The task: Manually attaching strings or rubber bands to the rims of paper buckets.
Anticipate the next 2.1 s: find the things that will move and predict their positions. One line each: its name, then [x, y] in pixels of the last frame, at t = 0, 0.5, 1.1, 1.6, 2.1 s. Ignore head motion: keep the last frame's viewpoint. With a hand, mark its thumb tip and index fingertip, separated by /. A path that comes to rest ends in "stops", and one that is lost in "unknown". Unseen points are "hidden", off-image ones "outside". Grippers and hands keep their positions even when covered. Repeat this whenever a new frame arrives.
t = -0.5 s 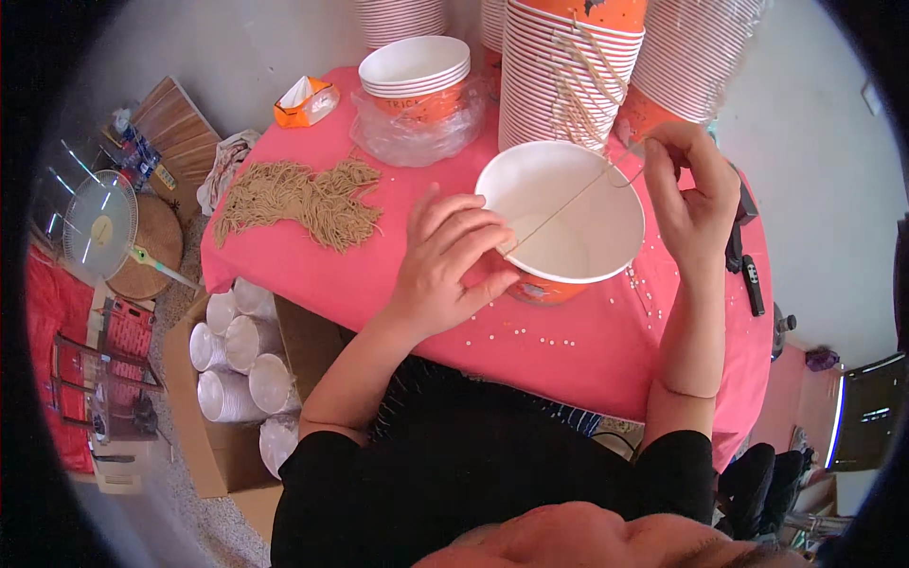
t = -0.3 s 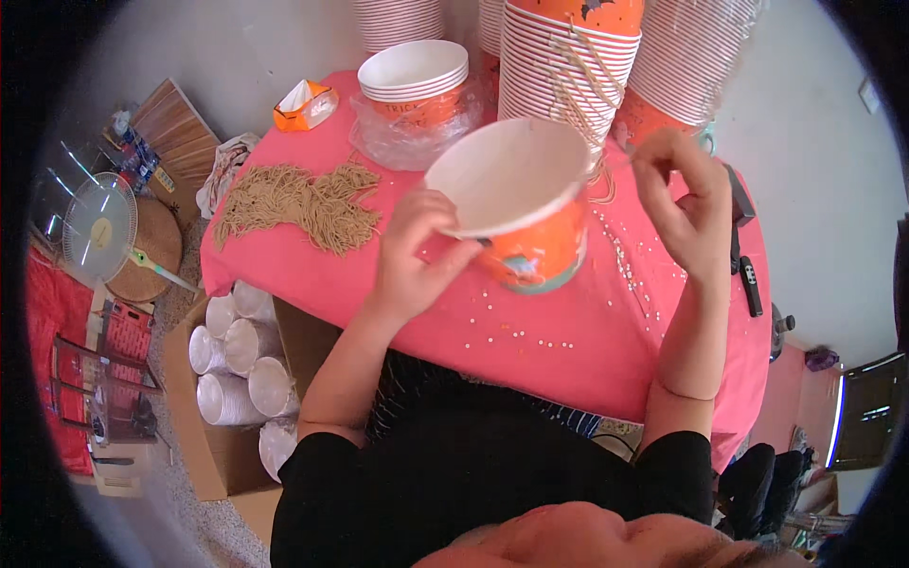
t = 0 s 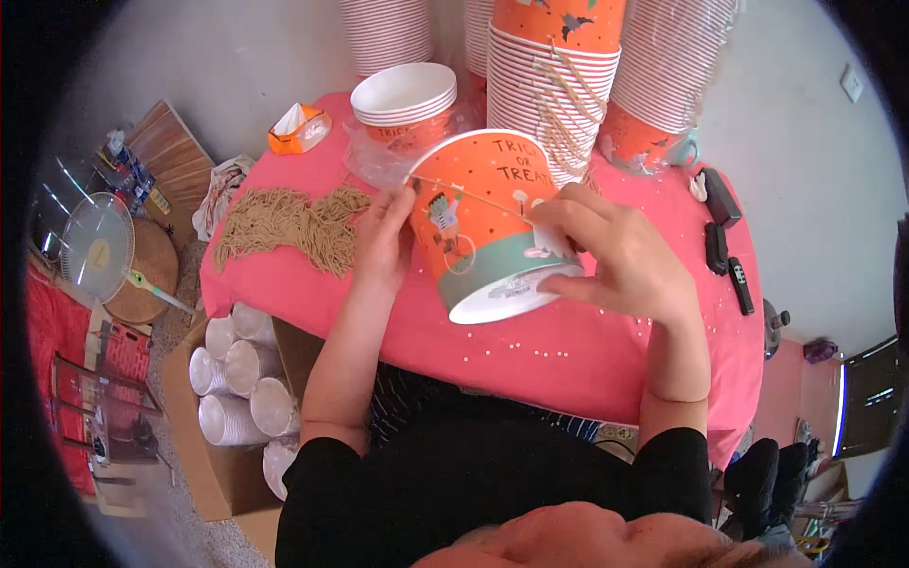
orange Halloween paper bucket: [491, 224] [634, 39] outside [558, 6] [558, 6]
left hand: [407, 190]/[417, 187] [465, 210]/[468, 207] [481, 231]/[479, 228] [482, 238]/[482, 231] [491, 237]/[491, 231]
right hand: [555, 278]/[544, 227] [769, 26]/[760, 12] unknown

